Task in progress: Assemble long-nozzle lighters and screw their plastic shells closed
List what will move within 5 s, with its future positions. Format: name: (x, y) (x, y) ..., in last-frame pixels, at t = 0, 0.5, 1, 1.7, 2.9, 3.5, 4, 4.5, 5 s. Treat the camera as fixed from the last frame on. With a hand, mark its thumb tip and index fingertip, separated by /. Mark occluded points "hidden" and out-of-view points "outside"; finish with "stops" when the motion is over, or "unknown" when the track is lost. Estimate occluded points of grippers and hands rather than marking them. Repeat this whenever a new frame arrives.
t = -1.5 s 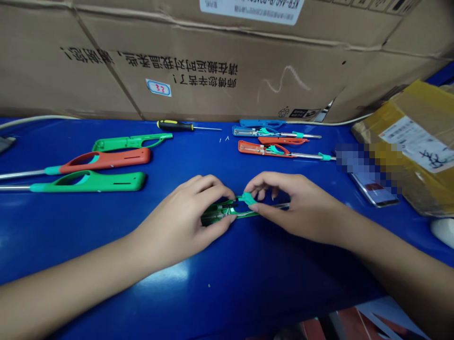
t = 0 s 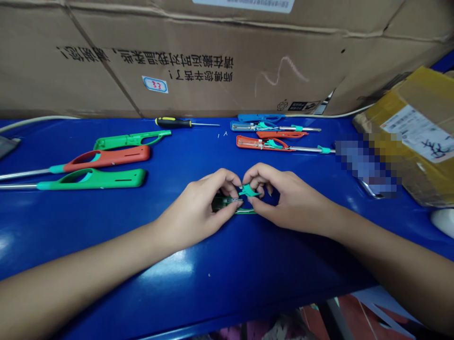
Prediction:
small teal trigger piece: (248, 191) (259, 182) (259, 181) (259, 179) (254, 203) (248, 201) (248, 199) (250, 204) (251, 204)
left hand: (237, 203)/(241, 189) (235, 211)/(246, 187) (236, 211)/(246, 188) (235, 201)/(237, 205) (236, 198)/(237, 204) (238, 199)/(241, 204) (239, 200)/(244, 201) (238, 206)/(244, 206) (244, 225)/(244, 205)
right hand: (254, 201)/(244, 190) (254, 191)/(250, 188) (247, 200)/(250, 204) (257, 194)/(250, 182) (262, 210)/(256, 204) (252, 210)/(245, 198) (251, 210)/(244, 197) (253, 213)/(246, 204) (254, 213)/(247, 205)

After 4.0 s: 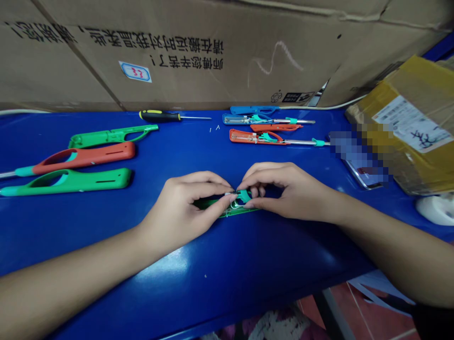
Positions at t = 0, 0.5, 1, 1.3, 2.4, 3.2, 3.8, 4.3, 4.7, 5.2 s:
open green lighter body with metal nozzle: (236, 210) (238, 212) (238, 213) (237, 210) (245, 208) (250, 207) (250, 207) (251, 208) (248, 207) (245, 206)
small teal trigger piece: (243, 196) (245, 201) (246, 202) (246, 202) (247, 200) (248, 200) (249, 200) (251, 203) (250, 202) (246, 201)
left hand: (234, 198)/(239, 198) (233, 204)/(239, 203) (240, 223)/(239, 203) (237, 219)/(239, 203) (236, 217)/(241, 197) (237, 217)/(244, 205) (237, 217)/(247, 205) (237, 217)/(246, 204) (236, 216)/(245, 206) (240, 215)/(244, 201)
right hand: (247, 208)/(238, 195) (249, 210)/(241, 201) (250, 211)/(243, 203) (250, 210)/(244, 204) (265, 203)/(258, 205) (268, 203)/(266, 212) (269, 208)/(266, 207) (270, 209)/(267, 210) (266, 203)/(264, 212) (262, 206)/(264, 208)

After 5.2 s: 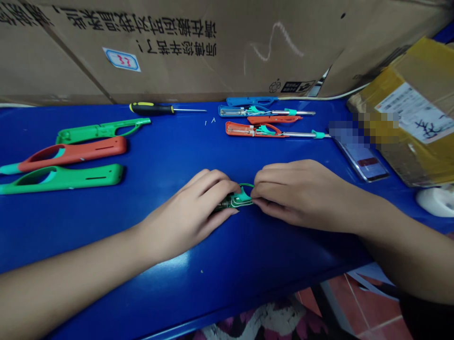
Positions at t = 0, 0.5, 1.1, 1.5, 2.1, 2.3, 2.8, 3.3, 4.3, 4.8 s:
open green lighter body with metal nozzle: (241, 201) (242, 201) (241, 200) (235, 200) (234, 201) (234, 201) (235, 198) (238, 194) (240, 189) (237, 188)
small teal trigger piece: (243, 195) (244, 195) (243, 196) (240, 197) (240, 195) (240, 194) (240, 190) (240, 189) (243, 186) (246, 184)
left hand: (236, 210)/(240, 196) (235, 210)/(238, 197) (235, 207)/(234, 195) (234, 207)/(228, 192) (228, 213)/(228, 200) (227, 212)/(228, 197) (228, 209)/(229, 194) (227, 203)/(235, 180) (228, 203)/(241, 181) (231, 199)/(243, 181)
right hand: (259, 200)/(261, 203) (258, 200)/(263, 204) (258, 201)/(262, 206) (249, 200)/(244, 197) (248, 199)/(240, 193) (247, 199)/(243, 193) (247, 194)/(249, 191) (257, 182)/(250, 173) (254, 191)/(246, 189) (252, 191)/(238, 173)

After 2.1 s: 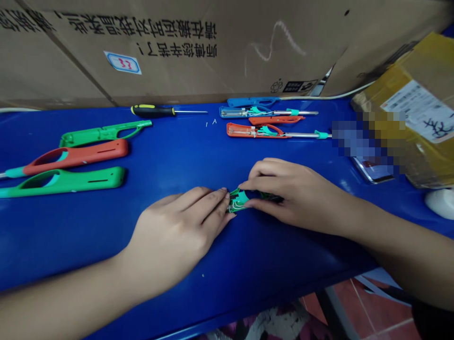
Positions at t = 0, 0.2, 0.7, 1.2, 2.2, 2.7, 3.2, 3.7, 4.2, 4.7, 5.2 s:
open green lighter body with metal nozzle: (236, 204) (236, 205) (237, 201) (240, 197) (241, 192) (238, 191) (241, 193) (238, 194) (235, 191) stops
small teal trigger piece: (241, 197) (241, 197) (241, 193) (242, 192) (245, 189) (248, 187) (249, 188) (243, 189) stops
left hand: (229, 216)/(229, 202) (229, 215)/(230, 200) (229, 212)/(230, 197) (228, 206)/(236, 183) (229, 206)/(242, 184) (232, 202)/(244, 183) (228, 202)/(235, 182) (213, 202)/(223, 188) (229, 249)/(229, 193) (215, 221)/(225, 190) (206, 204)/(216, 198)
right hand: (249, 202)/(241, 196) (248, 202)/(244, 196) (249, 197)/(251, 194) (258, 185)/(251, 175) (255, 193)/(248, 191) (253, 194)/(239, 175) (260, 191)/(250, 177) (252, 192)/(250, 189) (251, 233)/(235, 181) (251, 198)/(240, 173) (256, 189)/(256, 195)

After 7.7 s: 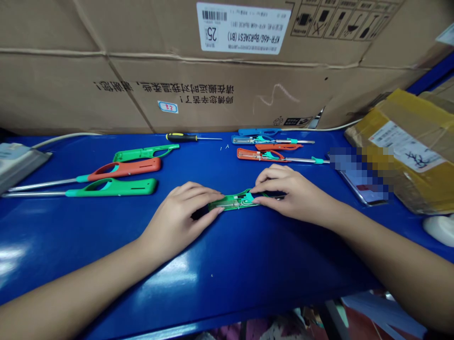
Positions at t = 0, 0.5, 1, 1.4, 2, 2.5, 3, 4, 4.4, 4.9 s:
open green lighter body with metal nozzle: (241, 200) (242, 200) (242, 200) (243, 199) (244, 198) (249, 197) stops
left hand: (222, 211)/(226, 200) (223, 212)/(228, 196) (221, 211)/(226, 196) (221, 210)/(226, 194) (221, 208)/(226, 192) (238, 206)/(246, 197) (245, 201)/(246, 201) (244, 199)/(247, 195) (245, 200)/(251, 188) (241, 199)/(251, 188)
right hand: (255, 199)/(250, 196) (258, 194)/(251, 193) (254, 198)/(257, 203) (258, 195)/(262, 198) (255, 204)/(259, 201) (261, 202)/(259, 206) (261, 201)/(260, 206) (272, 198)/(266, 199) (273, 198)/(272, 200) (260, 199)/(257, 193)

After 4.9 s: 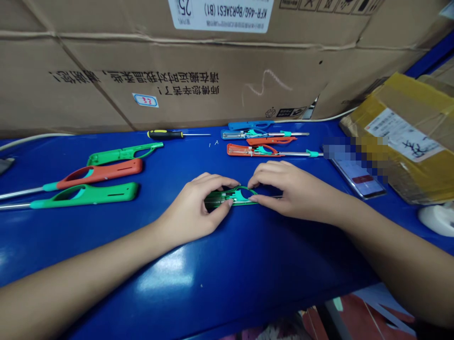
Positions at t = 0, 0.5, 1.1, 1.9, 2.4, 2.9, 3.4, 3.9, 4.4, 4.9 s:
open green lighter body with metal nozzle: (240, 198) (237, 198) (233, 199) (232, 201) (240, 226) stops
green plastic shell half: (124, 153) (124, 153) (124, 153) (124, 153) (91, 160) (169, 149) (203, 176) (217, 176) (216, 177) (228, 177)
left hand: (231, 201)/(241, 189) (227, 200)/(240, 188) (230, 202)/(240, 190) (231, 199)/(238, 186) (153, 153)/(148, 146) (167, 156)/(167, 157) (215, 215)/(230, 211) (181, 158)/(192, 145) (186, 165)/(197, 164) (201, 192)/(209, 188)
right hand: (252, 200)/(249, 193) (250, 200)/(247, 195) (244, 198)/(245, 204) (246, 187)/(246, 189) (246, 182)/(249, 189) (243, 180)/(237, 182) (231, 209)/(237, 214) (256, 173)/(253, 178) (250, 177)/(263, 192) (279, 170)/(255, 169)

